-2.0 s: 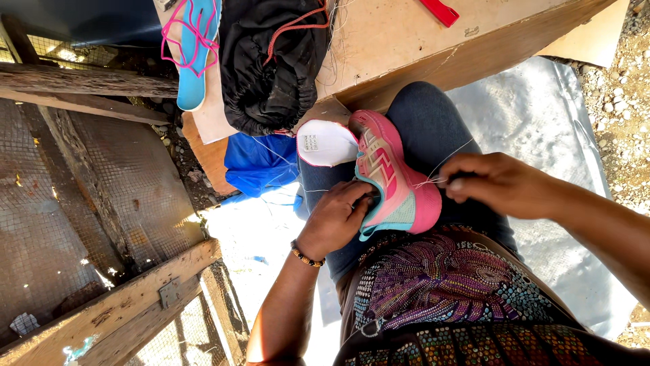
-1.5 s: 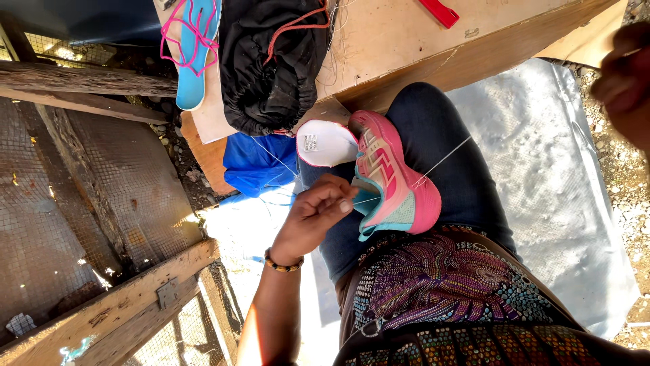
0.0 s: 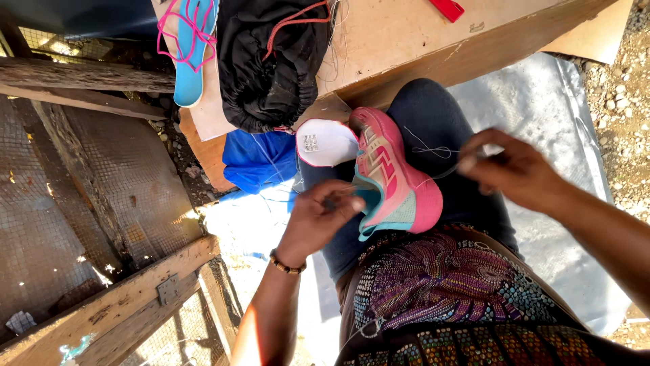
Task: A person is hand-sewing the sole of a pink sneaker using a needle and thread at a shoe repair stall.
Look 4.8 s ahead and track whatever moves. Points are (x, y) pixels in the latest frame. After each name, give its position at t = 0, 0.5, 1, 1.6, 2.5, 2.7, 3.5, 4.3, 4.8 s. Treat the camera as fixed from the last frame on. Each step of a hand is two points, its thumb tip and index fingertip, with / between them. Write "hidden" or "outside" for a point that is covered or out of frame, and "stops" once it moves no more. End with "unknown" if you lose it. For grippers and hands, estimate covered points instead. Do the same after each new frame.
stitching awl: (495, 160) (457, 196) (457, 195) (433, 193) (431, 187) (433, 191) (430, 186) (451, 189) (445, 185)
white sewing thread: (435, 178) (428, 172) (428, 172) (428, 172) (427, 149) (429, 166) (433, 155) (425, 171) (425, 174)
left hand: (358, 201)/(354, 193) (390, 215)/(392, 209) (394, 218)/(398, 210) (398, 222)/(397, 217) (375, 204)/(370, 194) (333, 206)/(336, 203) (388, 193)/(400, 193) (374, 193)/(361, 203) (311, 172)/(298, 192)
right hand: (463, 168)/(462, 154) (449, 204)/(429, 185) (452, 201)/(431, 189) (432, 205)/(440, 202) (433, 196)/(430, 184) (435, 195)/(443, 189) (430, 196)/(430, 184) (432, 195)/(432, 207) (427, 207)/(436, 181)

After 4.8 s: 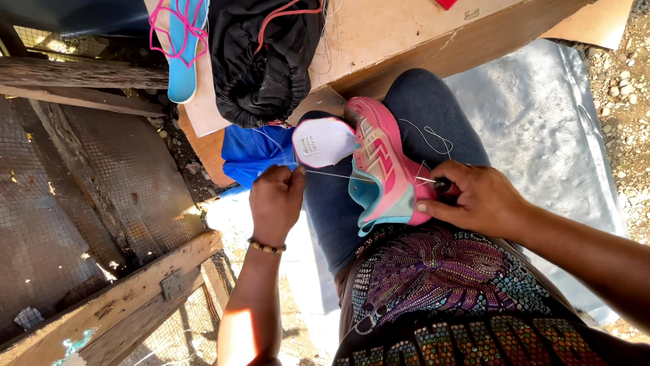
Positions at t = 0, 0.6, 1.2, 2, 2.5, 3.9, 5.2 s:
stitching awl: (443, 184) (453, 173) (612, 63) (450, 180) (445, 182) (457, 193) (432, 197)
white sewing thread: (421, 173) (423, 176) (427, 164) (426, 177) (426, 177) (424, 156) (424, 156)
left hand: (304, 171)/(291, 192) (357, 191)/(356, 191) (360, 190)/(347, 205) (363, 195)/(370, 195) (341, 188)/(320, 202) (406, 210)/(393, 210) (401, 213)/(399, 211)
right hand: (424, 207)/(433, 179) (445, 175)/(430, 167) (631, 9)/(605, 33) (427, 202)/(441, 171) (424, 200)/(441, 182) (456, 199)/(446, 191) (428, 203)/(421, 189)

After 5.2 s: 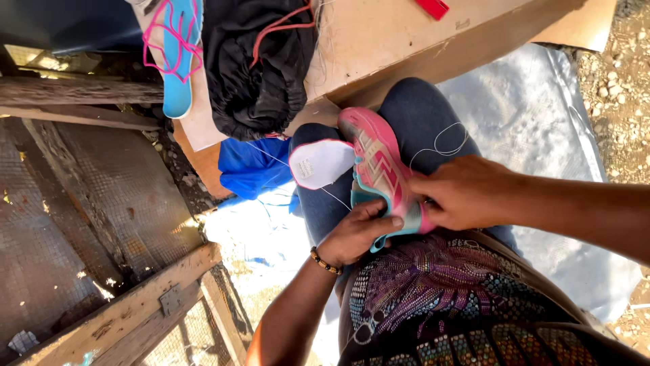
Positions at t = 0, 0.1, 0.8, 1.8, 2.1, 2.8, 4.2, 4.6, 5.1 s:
stitching awl: (429, 200) (431, 189) (431, 189) (466, 174) (482, 182) (450, 181) (483, 205) (449, 189) (497, 164)
white sewing thread: (413, 161) (413, 161) (437, 158) (434, 173) (442, 185) (429, 180) (434, 189) (433, 186) (433, 176)
left hand: (399, 217)/(396, 215) (395, 201)/(389, 202) (368, 208)/(375, 208) (381, 193)/(378, 199) (378, 192)/(369, 202) (325, 181)/(312, 199) (367, 201)/(374, 194) (366, 193)/(349, 191) (375, 214)/(365, 202)
right hand: (425, 207)/(417, 193) (432, 204)/(425, 188) (428, 195)/(424, 174) (434, 207)/(463, 176) (472, 195)/(460, 190) (446, 179)/(436, 169) (467, 186)/(459, 195) (416, 208)/(440, 180) (465, 177)/(465, 163)

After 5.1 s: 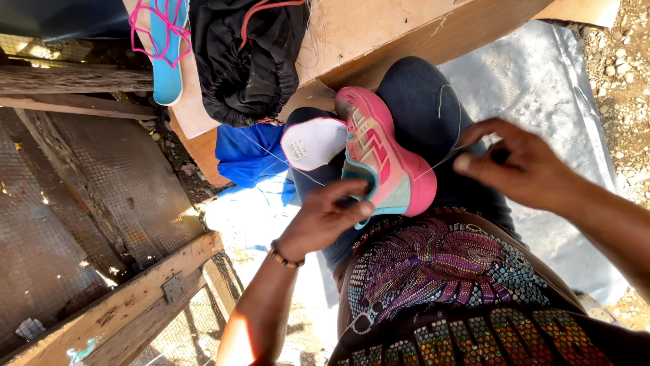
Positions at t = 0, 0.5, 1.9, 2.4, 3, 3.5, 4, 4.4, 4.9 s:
pink and turquoise sneaker: (383, 156) (399, 156) (388, 156) (389, 157) (396, 160) (397, 153) (393, 143) stops
stitching awl: (497, 156) (479, 183) (444, 187) (447, 176) (461, 170) (452, 174) (452, 142) (456, 146) (457, 150)
white sewing thread: (431, 169) (440, 144) (440, 144) (440, 144) (449, 144) (451, 138) (436, 122) stops
left hand: (370, 209)/(360, 195) (411, 205)/(409, 196) (414, 213)/(408, 207) (410, 197)/(408, 194) (334, 200)/(335, 197) (398, 182)/(405, 180) (362, 164)/(366, 160) (388, 172)/(403, 166) (404, 176)/(411, 176)
right hand: (463, 169)/(464, 155) (469, 193)/(447, 169) (445, 197)/(447, 187) (446, 187)/(453, 176) (458, 180)/(456, 166) (452, 183)/(456, 165) (449, 152)/(457, 139) (453, 156)/(461, 141) (451, 166)/(461, 145)

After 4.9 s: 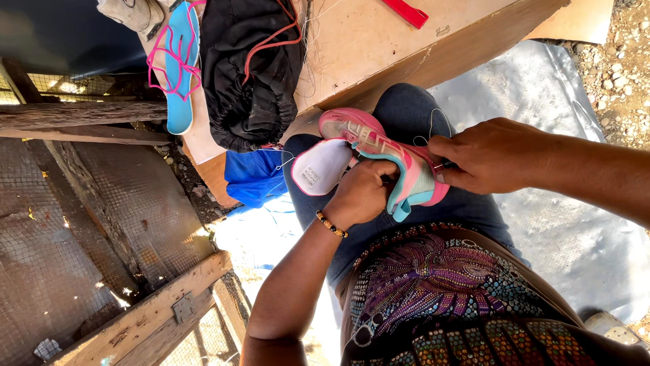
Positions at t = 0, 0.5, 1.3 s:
stitching awl: (445, 164) (475, 148) (466, 155)
left hand: (396, 189)/(402, 189) (398, 183)/(399, 181) (345, 182)/(337, 185)
right hand: (439, 179)/(448, 159) (442, 180)/(476, 158) (442, 177)/(451, 149)

